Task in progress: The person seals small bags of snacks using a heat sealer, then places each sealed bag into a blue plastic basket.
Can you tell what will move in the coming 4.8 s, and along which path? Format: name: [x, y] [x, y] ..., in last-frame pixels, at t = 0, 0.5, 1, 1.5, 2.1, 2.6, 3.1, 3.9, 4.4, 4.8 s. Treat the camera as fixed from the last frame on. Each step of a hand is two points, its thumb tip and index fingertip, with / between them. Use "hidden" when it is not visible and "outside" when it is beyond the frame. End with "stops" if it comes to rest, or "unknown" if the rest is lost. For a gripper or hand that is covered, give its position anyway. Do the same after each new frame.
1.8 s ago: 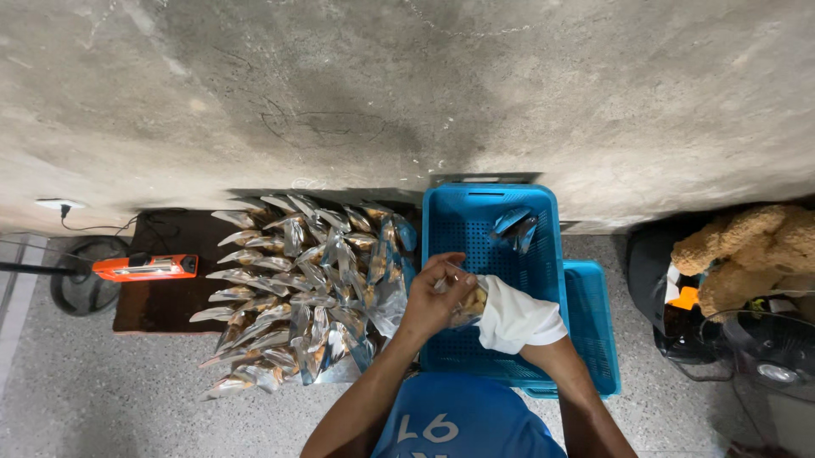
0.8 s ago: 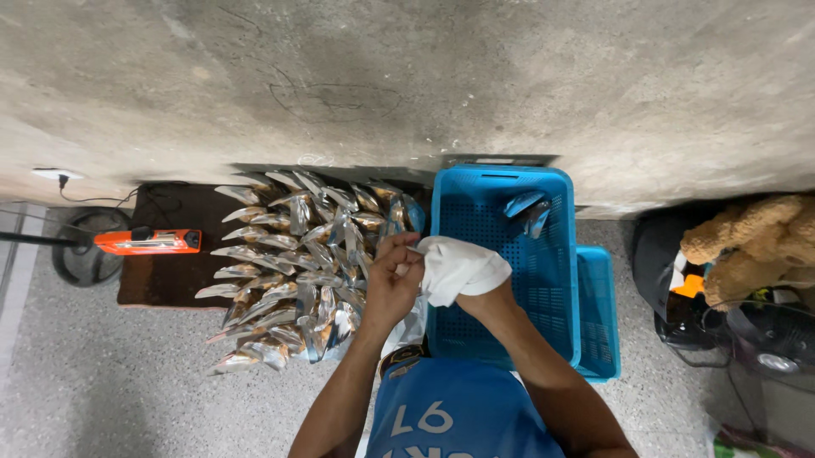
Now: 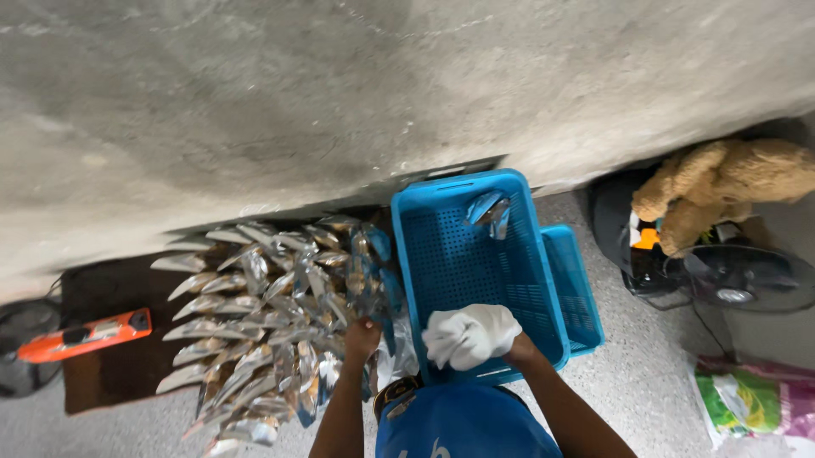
white cloth: [469, 336] [512, 315] [561, 355] [563, 311] [552, 333] [524, 301] [520, 316] [524, 330] [516, 329] [521, 345]
small foil snack bag: [499, 219] [499, 219] [499, 219] [499, 219] [495, 210] [509, 297] [492, 297] [493, 324] [485, 325] [497, 308]
small foil snack bag: [481, 209] [481, 209] [485, 198] [465, 204] [453, 219] stops
left hand: [377, 319]/[374, 323] [413, 262]/[410, 258] [485, 215]/[487, 199] [469, 223]/[470, 216] [502, 222]/[497, 214] [521, 300]/[538, 297] [500, 325]/[516, 313] [510, 340]/[519, 341] [492, 335]/[508, 329] [494, 343]/[454, 290]
right hand: [461, 338]/[457, 319] [531, 317]/[509, 313] [558, 328]/[568, 337] [566, 298]/[559, 302] [551, 325]/[544, 309] [499, 326]/[509, 288] [485, 317]/[490, 273] [479, 337]/[477, 295] [480, 338]/[476, 300] [483, 350]/[473, 315]

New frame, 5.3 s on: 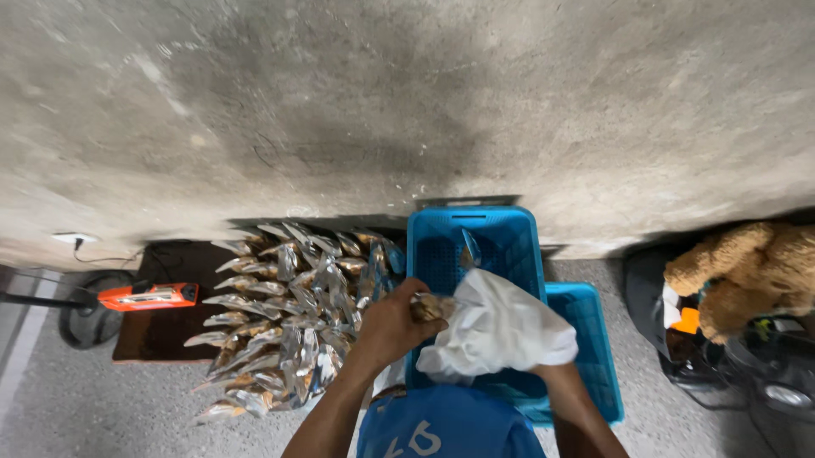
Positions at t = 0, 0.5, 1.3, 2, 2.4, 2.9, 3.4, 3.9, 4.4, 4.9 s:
white cloth: [499, 328] [487, 324] [495, 337] [487, 340] [442, 314] [408, 298] [440, 323] [452, 338] [489, 345] [509, 328]
small foil snack bag: [430, 308] [434, 319] [431, 314] [415, 320] [380, 310] [334, 276] [327, 275] [344, 272] hidden hidden
small foil snack bag: [469, 249] [469, 249] [469, 249] [469, 249] [469, 249] [469, 249] [469, 249] [469, 249] [467, 247] [481, 266]
left hand: [445, 325]/[425, 292] [447, 346]/[432, 313] [409, 303]/[398, 313] [395, 297]/[398, 295] [377, 295]/[371, 301] [347, 279]/[345, 284] [323, 274]/[329, 276] [342, 268]/[342, 272] [474, 251]/[463, 266] [480, 268]/[483, 272]
right hand: [488, 326]/[490, 303] [461, 322]/[462, 300] [484, 331]/[488, 319] [474, 337]/[478, 329] [420, 312]/[423, 303] [371, 300]/[375, 291] [417, 327]/[427, 320] [445, 347]/[450, 327] [477, 356]/[487, 333] [484, 327]/[500, 302]

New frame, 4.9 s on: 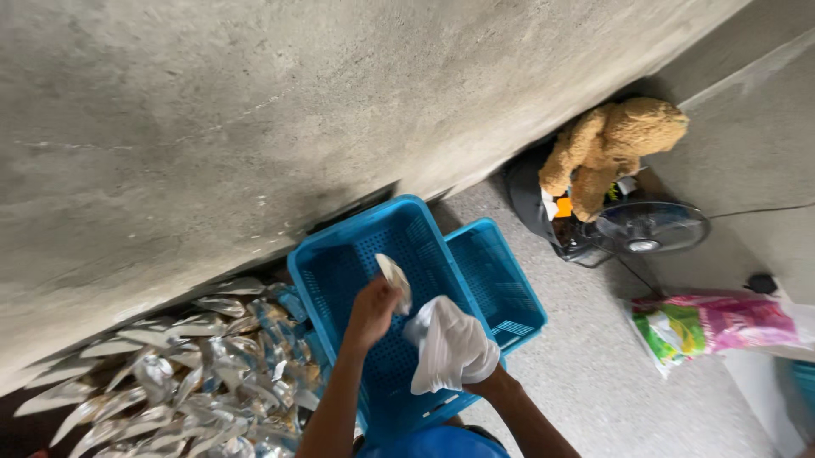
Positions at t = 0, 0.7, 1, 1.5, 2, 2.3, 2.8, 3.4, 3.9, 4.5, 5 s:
white cloth: [451, 346] [424, 342] [441, 353] [449, 366] [455, 365] [465, 374] [452, 410] [450, 393] [426, 403] [371, 400] [376, 392]
small foil snack bag: [395, 284] [389, 332] [384, 349] [371, 366] [385, 380] [384, 402] [385, 413] [387, 412] outside outside [292, 442]
left hand: [397, 292]/[401, 293] [414, 371]/[419, 371] [386, 402]/[386, 387] [405, 385]/[361, 355] [424, 409]/[378, 374] [416, 418]/[372, 392] [375, 404]/[376, 403] [371, 415]/[374, 411] [359, 436]/[357, 438] [312, 441]/[314, 440] [268, 445]/[281, 449]
right hand: [427, 359]/[431, 321] [398, 373]/[393, 336] [407, 376]/[400, 340] [442, 376]/[430, 349] [418, 385]/[404, 367] [420, 384]/[412, 359] [420, 414]/[398, 386] [427, 402]/[412, 377] [395, 406]/[385, 386] [334, 408]/[336, 396] [364, 410]/[356, 385]

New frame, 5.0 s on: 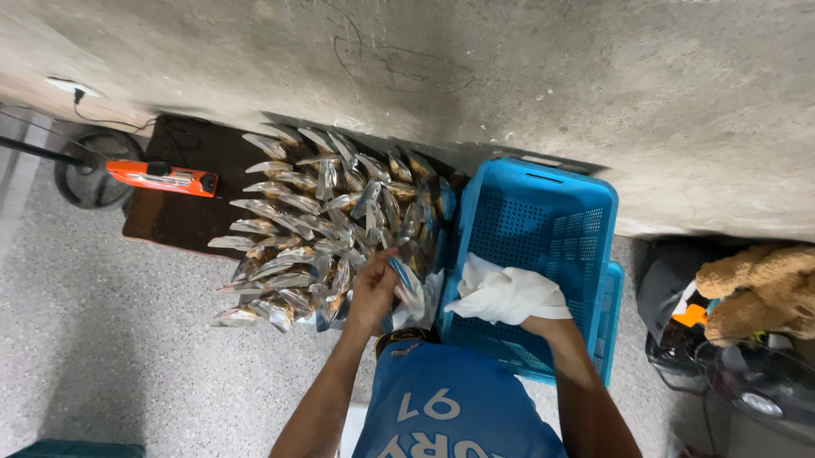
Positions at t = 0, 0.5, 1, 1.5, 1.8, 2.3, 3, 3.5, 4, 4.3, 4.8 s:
white cloth: [507, 294] [498, 308] [474, 309] [501, 315] [503, 338] [541, 444] outside outside outside outside outside
left hand: [394, 272]/[399, 282] [399, 276]/[394, 280] [460, 282]/[469, 263] [452, 278]/[465, 271] [461, 316]/[475, 303] outside [678, 418]/[701, 420] outside outside outside outside
right hand: [489, 299]/[492, 278] [474, 309]/[480, 294] [471, 323]/[477, 296] [552, 369]/[552, 331] [639, 407]/[600, 375] outside/[656, 438] outside outside outside outside outside

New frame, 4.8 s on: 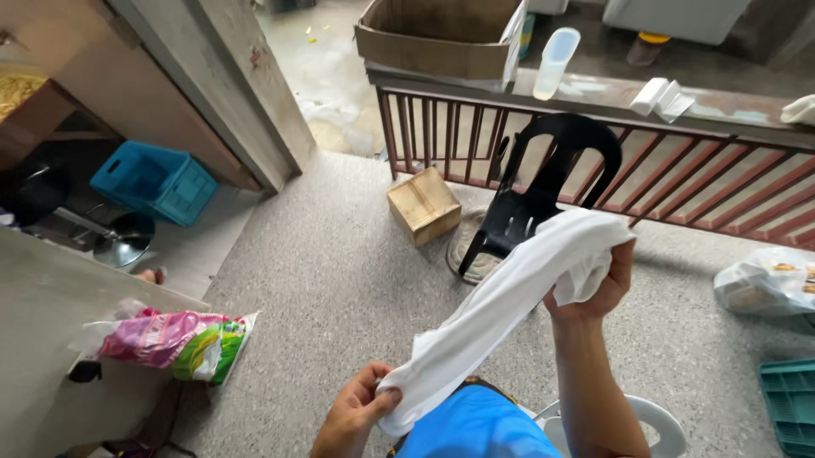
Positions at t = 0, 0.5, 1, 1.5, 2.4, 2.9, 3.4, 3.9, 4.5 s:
white cloth: [503, 303] [515, 210] [553, 125] [599, 111] [587, 87] hidden hidden hidden hidden
left hand: [396, 387]/[400, 374] [409, 236]/[416, 233] [495, 108]/[503, 105] [547, 94]/[555, 92] [447, 158]/[450, 160] [334, 345]/[340, 341] outside outside outside
right hand: [637, 234]/[606, 208] [650, 162]/[620, 148] [623, 102]/[610, 103] [668, 78]/[662, 77] [488, 159]/[484, 170] [346, 311]/[344, 322] outside outside outside

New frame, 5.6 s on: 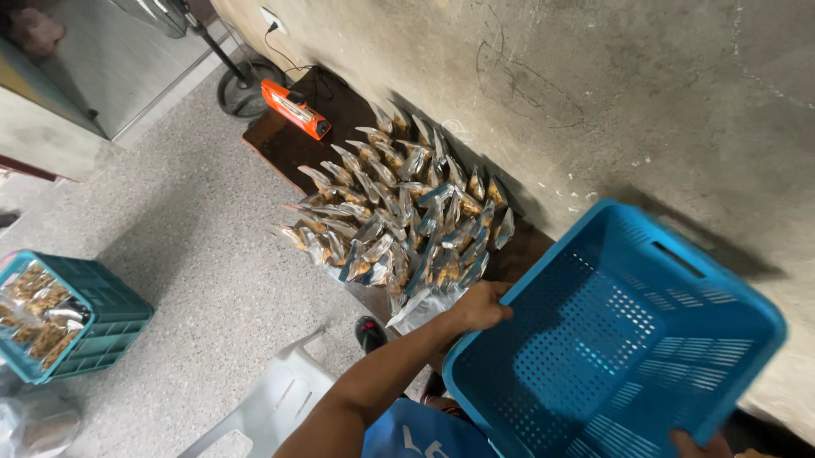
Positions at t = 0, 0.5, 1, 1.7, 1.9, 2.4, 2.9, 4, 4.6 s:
large blue plastic basket: [611, 350] [559, 307] [341, 163] [78, 147] [48, 154] [134, 183] [201, 198] [213, 179] [154, 144]
left hand: [508, 311]/[517, 290] [402, 254]/[422, 226] [154, 170]/[176, 138] outside outside [73, 219]/[76, 208] [167, 231]/[171, 226] [186, 210]/[180, 208] [94, 157]/[108, 165]
right hand: [661, 417]/[675, 385] [636, 405]/[661, 379] [460, 230]/[473, 206] [180, 134]/[183, 123] [149, 141]/[148, 127] [199, 175]/[200, 167] [243, 188]/[247, 179] [252, 180]/[267, 169] [210, 172]/[235, 163]

